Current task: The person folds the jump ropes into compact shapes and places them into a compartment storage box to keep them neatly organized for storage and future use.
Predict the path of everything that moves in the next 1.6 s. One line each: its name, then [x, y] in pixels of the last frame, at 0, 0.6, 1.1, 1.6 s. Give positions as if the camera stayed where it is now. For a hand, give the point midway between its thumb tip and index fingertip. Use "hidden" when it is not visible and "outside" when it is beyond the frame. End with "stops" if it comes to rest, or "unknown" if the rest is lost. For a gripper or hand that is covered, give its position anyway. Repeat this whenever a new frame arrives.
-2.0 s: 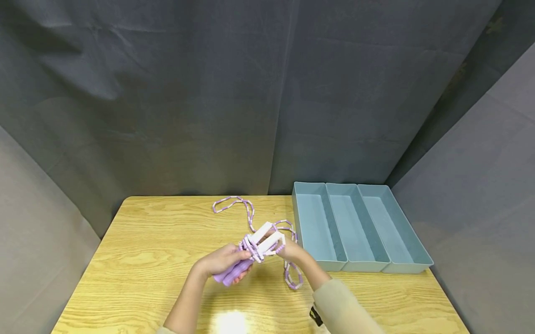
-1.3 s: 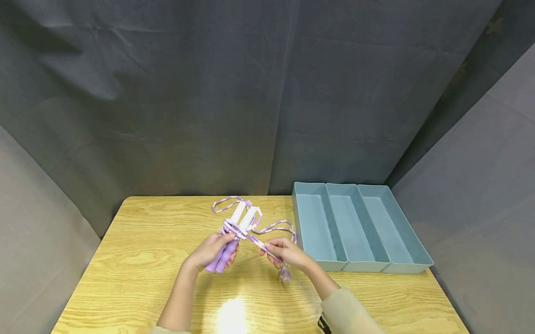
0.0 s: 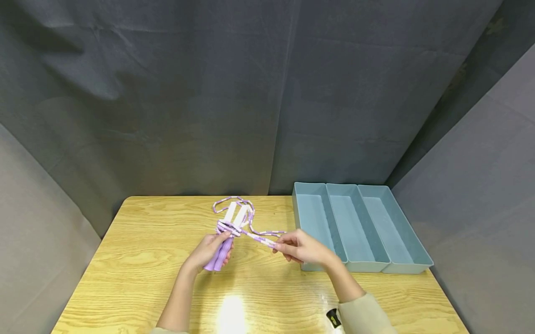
purple and white jump rope: [229, 229] [241, 238] [253, 250] hidden
left hand: [240, 239] [248, 249] [256, 263] unknown
right hand: [283, 249] [275, 245] [273, 237] unknown

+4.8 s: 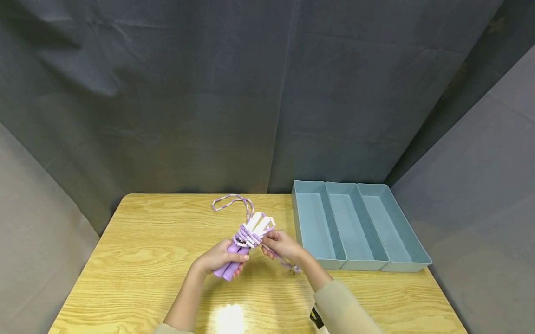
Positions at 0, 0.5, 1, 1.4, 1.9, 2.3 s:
purple and white jump rope: [247, 238] [239, 230] [231, 222] [228, 222] [228, 222] [232, 224]
left hand: [254, 257] [249, 247] [246, 239] stops

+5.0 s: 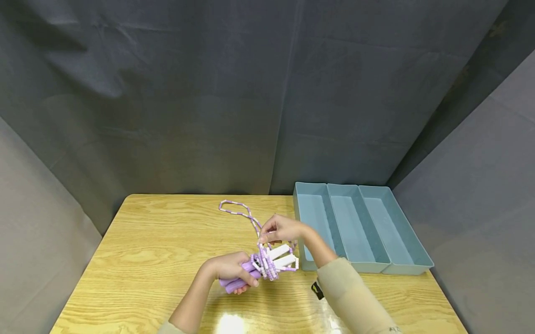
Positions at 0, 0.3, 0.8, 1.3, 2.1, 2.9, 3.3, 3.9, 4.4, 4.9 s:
purple and white jump rope: [265, 264] [265, 265] [262, 258] [257, 248] [249, 240] [244, 236] [236, 228] [232, 225] [233, 226] [241, 231]
left hand: [262, 282] [261, 282] [261, 276] [259, 268] [254, 258] [251, 255] [246, 247] [244, 242] [244, 243] [251, 249]
right hand: [270, 240] [270, 240] [270, 240] [270, 241] [274, 246] [273, 251] [277, 254] [273, 260] [275, 257] [274, 253]

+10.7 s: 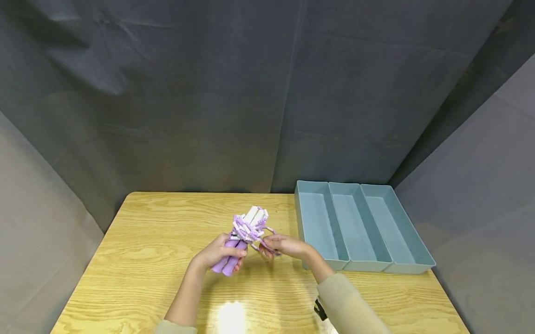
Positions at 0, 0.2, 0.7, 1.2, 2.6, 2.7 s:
right hand: [272, 245] [275, 246] [280, 243] [282, 243] [283, 240] unknown

